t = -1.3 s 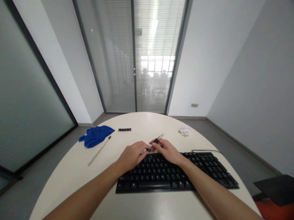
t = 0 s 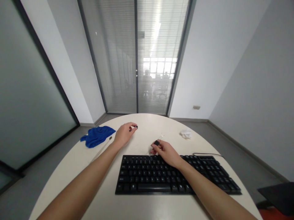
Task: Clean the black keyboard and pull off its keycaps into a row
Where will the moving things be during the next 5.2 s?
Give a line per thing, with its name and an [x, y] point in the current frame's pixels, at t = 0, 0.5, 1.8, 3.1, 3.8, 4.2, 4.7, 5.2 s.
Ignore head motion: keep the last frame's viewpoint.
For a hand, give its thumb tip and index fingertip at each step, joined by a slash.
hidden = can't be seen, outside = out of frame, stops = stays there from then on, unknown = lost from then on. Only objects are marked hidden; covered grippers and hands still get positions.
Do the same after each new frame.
wire keycap puller with black handle: [157, 143] [157, 143] [157, 144] [159, 146] [160, 145] [161, 142] [162, 140] [165, 137]
black keycap: hidden hidden hidden hidden [156, 157] [155, 155] [156, 151] [157, 145]
left hand: [136, 128]/[137, 126] [135, 130]/[137, 129] [134, 131]/[135, 130] [151, 161]/[151, 156] [153, 160]/[153, 158] [154, 159]/[154, 157] [154, 153]/[156, 151] [158, 148]/[160, 145]
right hand: [152, 145]/[152, 148] [152, 145]/[152, 149] [152, 146]/[152, 150] [156, 150]/[156, 153] [157, 147]/[158, 154] [157, 145]/[157, 152] [158, 143]/[158, 148] [162, 138]/[159, 142]

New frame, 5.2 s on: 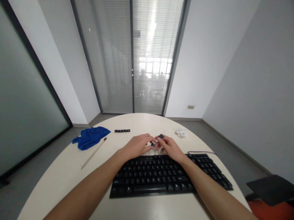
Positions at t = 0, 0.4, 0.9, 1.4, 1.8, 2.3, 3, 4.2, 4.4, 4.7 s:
wire keycap puller with black handle: [161, 136] [161, 136] [160, 138] [159, 138] [158, 139] [159, 139] [159, 139] [157, 143] [158, 145] [159, 145]
black keycap: [153, 145] [154, 145] [147, 114] [135, 127] [133, 129] stops
left hand: [153, 148]/[156, 144] [155, 148]/[157, 147] [147, 116]/[148, 113] [134, 129]/[136, 127] [133, 131]/[134, 130] [132, 130]/[133, 130] [131, 131]/[133, 130] [148, 142]/[148, 141] [151, 154]/[151, 153] [152, 159]/[152, 157]
right hand: [157, 138]/[155, 141] [157, 138]/[157, 140] [155, 139]/[156, 142] [155, 139]/[156, 143] [154, 140]/[155, 143] [154, 140]/[155, 144] [155, 140]/[155, 144] [154, 146]/[156, 151] [156, 149]/[156, 152] [156, 150]/[157, 153]

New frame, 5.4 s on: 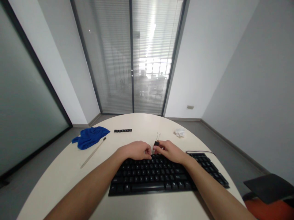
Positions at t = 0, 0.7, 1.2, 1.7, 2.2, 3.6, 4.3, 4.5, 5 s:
wire keycap puller with black handle: [157, 144] [158, 140] [162, 135] [163, 135] [162, 137] [159, 139] [159, 138] [160, 138] [161, 143]
black keycap: [153, 156] [154, 153] [155, 144] [155, 143] [159, 140] [134, 129] stops
left hand: [150, 158]/[150, 157] [152, 158]/[150, 157] [154, 147]/[153, 144] [155, 145]/[158, 142] [159, 141]/[161, 139] [134, 130]/[135, 129] [133, 131]/[134, 130] [133, 131]/[134, 130] [138, 131]/[139, 127]
right hand: [154, 147]/[155, 152] [154, 144]/[155, 149] [159, 137]/[156, 139] [159, 136]/[157, 136] [157, 138]/[157, 140] [155, 140]/[155, 143] [155, 140]/[155, 142] [155, 139]/[156, 142] [157, 147]/[158, 150]

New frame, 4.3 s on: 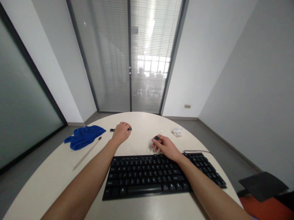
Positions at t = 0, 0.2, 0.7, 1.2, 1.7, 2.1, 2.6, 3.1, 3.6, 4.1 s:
black keycap: hidden hidden hidden [154, 156] [155, 153] [154, 151] [155, 147] [159, 143] [140, 120] [135, 128]
left hand: [130, 130]/[131, 129] [130, 130]/[131, 129] [135, 130]/[136, 126] [153, 163]/[153, 158] [154, 156]/[153, 153] [151, 153]/[154, 147] [154, 149]/[157, 148] [158, 145]/[160, 143] [140, 121]/[141, 119] [134, 129]/[136, 128]
right hand: [152, 140]/[153, 142] [152, 139]/[153, 142] [155, 147]/[155, 150] [155, 149]/[156, 151] [155, 144]/[156, 147] [155, 141]/[155, 145] [156, 138]/[155, 141] [155, 139]/[155, 141] [154, 140]/[154, 143] [153, 140]/[155, 144]

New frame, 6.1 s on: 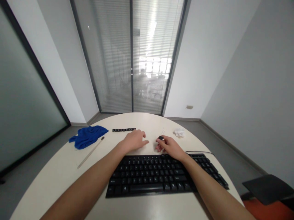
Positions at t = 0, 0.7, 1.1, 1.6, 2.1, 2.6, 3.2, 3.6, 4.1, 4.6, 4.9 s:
black keyboard: [167, 174] [154, 171] [144, 170] [143, 166] stops
wire keycap puller with black handle: [161, 138] [156, 141] [149, 145] [148, 141] [148, 138] [151, 138] [150, 138] [149, 139] [147, 135] [147, 138] [147, 138]
black keycap: hidden hidden hidden hidden [146, 151] [144, 146] [143, 147] [144, 147] [142, 143] [142, 146] [144, 144]
left hand: [148, 141]/[145, 138] [150, 162]/[146, 147] [144, 161]/[140, 146] [143, 157]/[141, 144] [147, 155]/[145, 145] [143, 149]/[143, 148] [142, 149]/[143, 146] [143, 149]/[145, 147] [141, 146]/[142, 144] [142, 149]/[143, 145] [140, 145]/[141, 144]
right hand: [156, 139]/[157, 143] [152, 142]/[153, 147] [145, 149]/[146, 151] [145, 144]/[145, 148] [145, 141]/[145, 146] [146, 140]/[143, 142] [146, 141]/[144, 143] [145, 144]/[144, 142] [144, 145]/[145, 142] [144, 148]/[143, 147] [145, 147]/[146, 146]

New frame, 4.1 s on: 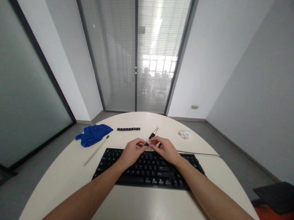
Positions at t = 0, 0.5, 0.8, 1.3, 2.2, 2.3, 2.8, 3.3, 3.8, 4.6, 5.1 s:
wire keycap puller with black handle: [152, 136] [152, 138] [152, 139] [145, 131] [133, 126] [133, 126] [134, 126] [135, 126] [136, 128] [146, 140] [147, 141]
black keycap: [147, 144] [148, 147] [150, 145] [152, 142] [145, 129] [143, 129] stops
left hand: [147, 146]/[147, 145] [148, 150]/[148, 146] [145, 146]/[146, 144] [140, 138]/[140, 136] [135, 135]/[135, 136] [135, 135]/[136, 136] [136, 135]/[136, 136] [137, 135]/[137, 136] [139, 137]/[139, 138] [147, 144]/[147, 137] [148, 141]/[151, 140]
right hand: [150, 145]/[150, 143] [150, 149]/[148, 148] [151, 148]/[152, 147] [153, 144]/[152, 142] [145, 130]/[144, 129] [144, 128]/[142, 127] [142, 128]/[141, 128] [143, 128]/[142, 126] [143, 128]/[142, 134] [146, 149]/[144, 146] [159, 152]/[156, 152]

